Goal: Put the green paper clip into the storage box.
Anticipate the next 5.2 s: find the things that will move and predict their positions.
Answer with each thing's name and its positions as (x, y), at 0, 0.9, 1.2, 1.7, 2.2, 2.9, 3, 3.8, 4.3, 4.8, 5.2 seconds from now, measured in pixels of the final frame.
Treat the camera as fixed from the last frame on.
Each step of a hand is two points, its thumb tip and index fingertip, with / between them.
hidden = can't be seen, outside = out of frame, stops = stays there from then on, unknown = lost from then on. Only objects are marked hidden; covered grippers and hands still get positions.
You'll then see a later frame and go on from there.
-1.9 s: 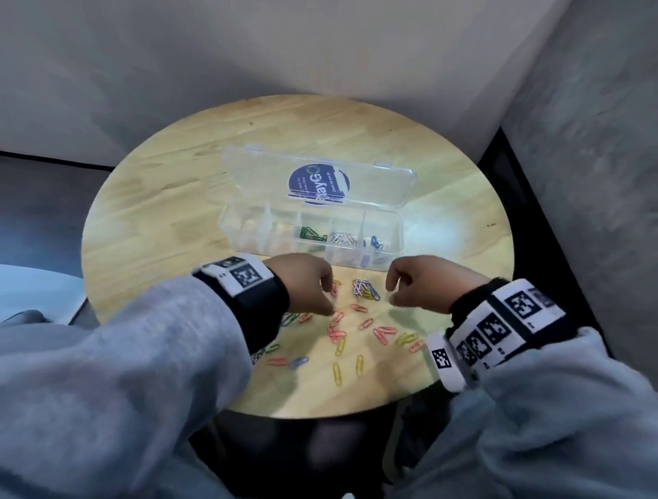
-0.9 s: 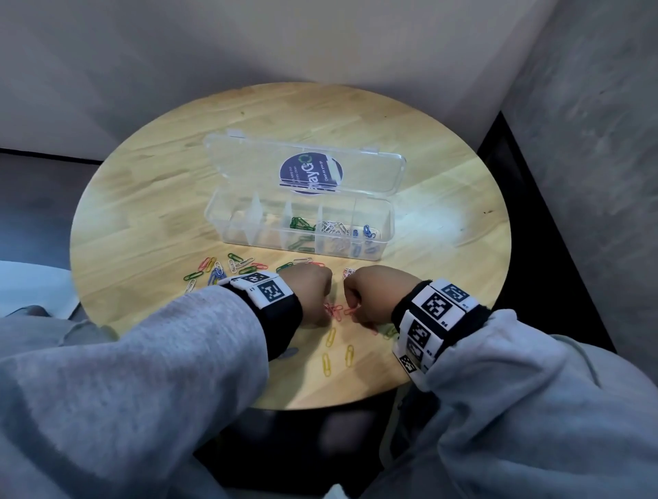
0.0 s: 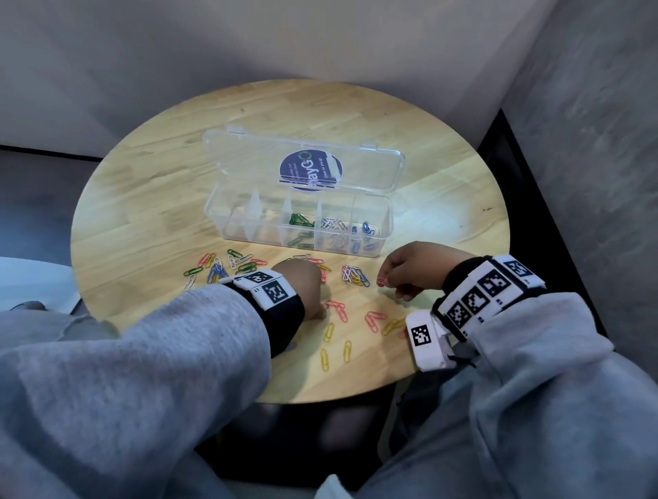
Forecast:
bunch of pink paper clips: (329, 307) (326, 279) (321, 276) hidden hidden hidden hidden hidden (310, 264) (294, 246) (246, 214)
bunch of pink paper clips: (383, 280) (371, 316) (367, 318) (384, 304) (402, 289) hidden hidden (405, 332) (403, 274) (384, 271) (334, 227)
left hand: (326, 309)/(305, 297) (321, 291)/(321, 286) (316, 274)/(316, 266) (342, 308)/(332, 288) (340, 305)/(330, 291) (336, 312)/(327, 301) (334, 307)/(323, 295) (334, 287)/(324, 290) (328, 252)/(321, 257) (309, 206)/(316, 228) (240, 168)/(265, 193)
right hand: (390, 280)/(384, 285) (368, 326)/(382, 313) (369, 318)/(385, 319) (377, 316)/(383, 319) (404, 290)/(411, 294) (413, 309)/(417, 308) (409, 319)/(424, 310) (404, 335)/(406, 325) (402, 278)/(411, 277) (382, 262)/(365, 255) (340, 241)/(319, 219)

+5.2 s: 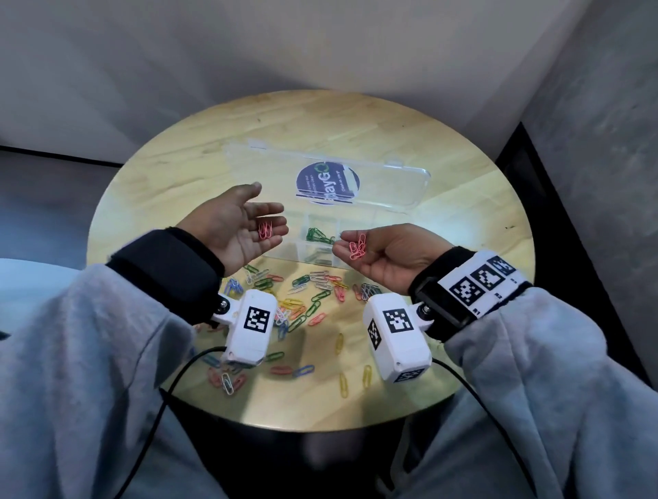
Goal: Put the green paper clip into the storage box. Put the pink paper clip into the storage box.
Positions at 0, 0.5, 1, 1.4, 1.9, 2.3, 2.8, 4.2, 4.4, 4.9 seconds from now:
bunch of pink paper clips: (265, 230) (270, 220) (280, 226) (288, 232) stops
bunch of pink paper clips: (357, 247) (303, 219) (296, 226) (291, 232) stops
bunch of yellow paper clips: (415, 351) (415, 351) (414, 351) (413, 350) (397, 345) (383, 341) (369, 352) (424, 277) (427, 292) hidden
left hand: (262, 185)/(286, 210) (264, 169)/(283, 195) (296, 227)/(304, 221) (344, 402)/(351, 327) (345, 363)/(343, 321) (357, 359)/(336, 333) (331, 346)/(331, 339) (342, 308)/(339, 308) (325, 304)/(333, 299) (328, 283)/(345, 275)
right hand: (363, 262)/(342, 239) (309, 224)/(293, 207) (346, 232)/(333, 224) (419, 344)/(423, 332) (407, 352)/(409, 342) (383, 360)/(387, 339) (362, 367)/(371, 344) (426, 280)/(418, 274) (416, 285)/(417, 281) (388, 303)/(378, 294)

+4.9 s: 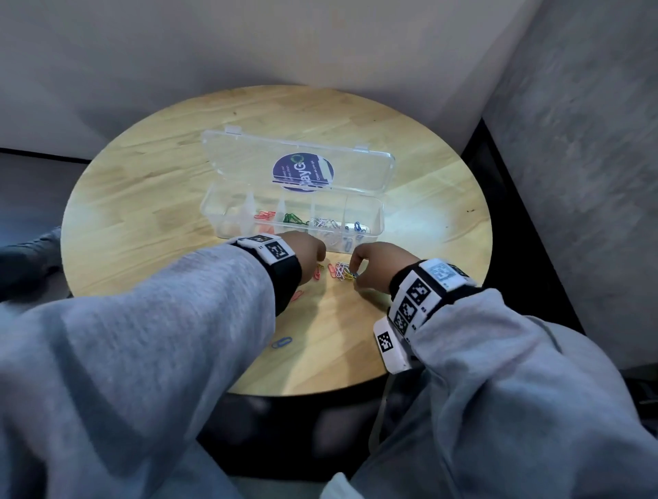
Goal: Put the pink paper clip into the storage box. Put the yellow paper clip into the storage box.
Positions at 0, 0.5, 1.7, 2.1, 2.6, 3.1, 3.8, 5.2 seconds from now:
bunch of yellow paper clips: hidden hidden (229, 216) (192, 198) (213, 199) (228, 213) stops
bunch of yellow paper clips: hidden hidden (316, 246) (258, 205) (238, 202) (232, 213) stops
left hand: (304, 261)/(320, 255) (303, 280)/(301, 279) (235, 197)/(230, 197) (183, 158)/(188, 174) (188, 143)/(210, 161) (198, 217)/(195, 220) (215, 256)/(225, 254) (194, 255)/(190, 260)
right hand: (360, 278)/(351, 271) (351, 283)/(347, 275) (315, 254)/(304, 247) (251, 190)/(234, 186) (234, 189)/(228, 180) (242, 238)/(245, 245) (252, 274)/(254, 271) (282, 263)/(265, 258)

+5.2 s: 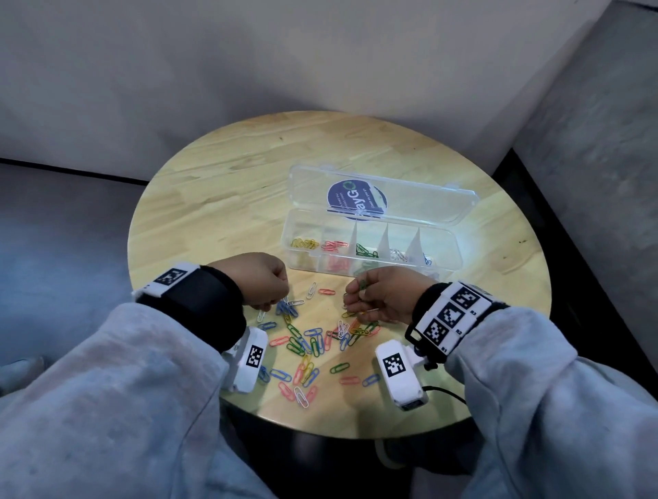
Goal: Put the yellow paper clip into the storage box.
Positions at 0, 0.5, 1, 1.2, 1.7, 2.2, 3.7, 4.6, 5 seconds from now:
bunch of green paper clips: hidden hidden hidden hidden hidden (250, 273) hidden (267, 278) (283, 275)
left hand: (281, 289)/(282, 296) (284, 338)/(299, 322) (285, 332)/(289, 327) (285, 337)/(287, 333) (300, 293)/(293, 295) (262, 266)/(258, 259) (265, 307)/(260, 307) (281, 274)/(277, 274) (299, 265)/(301, 265)
right hand: (363, 297)/(350, 293) (363, 304)/(361, 301) (352, 302)/(361, 304) (353, 304)/(359, 306) (365, 292)/(362, 293) (357, 295)/(356, 296) (312, 342)/(311, 328) (330, 338)/(327, 341) (364, 303)/(363, 295)

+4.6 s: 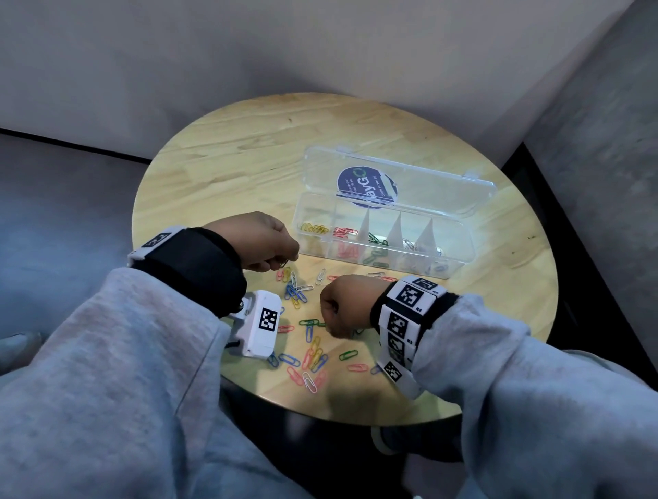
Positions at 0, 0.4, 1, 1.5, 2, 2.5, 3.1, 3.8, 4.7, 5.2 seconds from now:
bunch of green paper clips: (280, 260) (295, 258) hidden hidden hidden (311, 249) hidden hidden hidden (298, 248)
bunch of green paper clips: hidden (392, 296) hidden hidden hidden (420, 284) hidden hidden hidden hidden
left hand: (293, 258)/(290, 257) (312, 249)/(316, 248) (320, 300)/(314, 297) (306, 328)/(310, 322) (327, 305)/(322, 305) (321, 247)/(320, 238) (349, 300)/(336, 298) (331, 313)/(345, 316) (333, 325)/(328, 321) (311, 250)/(306, 241)
right hand: (339, 325)/(335, 327) (375, 291)/(375, 283) (393, 302)/(389, 298) (380, 312)/(378, 308) (385, 313)/(390, 315) (408, 278)/(414, 275) (400, 302)/(401, 296) (396, 317)/(404, 312) (375, 328)/(382, 322) (369, 334)/(356, 326)

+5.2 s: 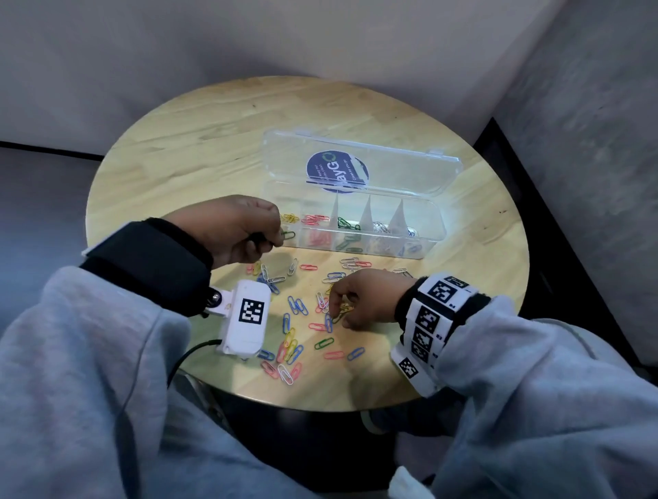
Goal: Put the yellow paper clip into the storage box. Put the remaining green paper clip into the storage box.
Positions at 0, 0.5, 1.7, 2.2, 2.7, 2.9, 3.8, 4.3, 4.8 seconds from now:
bunch of green paper clips: (261, 239) (266, 236) (246, 238) (310, 225) (328, 215) (347, 209) (348, 223) stops
bunch of green paper clips: hidden hidden (326, 317) (439, 233) (402, 223) (388, 210) (353, 223) stops
left hand: (272, 240)/(265, 231) (263, 231)/(289, 227) (250, 226)/(269, 220) (299, 225)/(330, 208) (320, 209)/(347, 197) (340, 199)/(360, 186) (284, 255)/(286, 256) (291, 269)/(296, 261) (286, 274)/(287, 274)
right hand: (343, 321)/(331, 314) (341, 308)/(340, 307) (323, 334)/(323, 335) (430, 224)/(439, 221) (406, 207)/(385, 204) (398, 194)/(380, 192) (359, 270)/(351, 261) (358, 274)/(343, 269) (359, 281)/(350, 280)

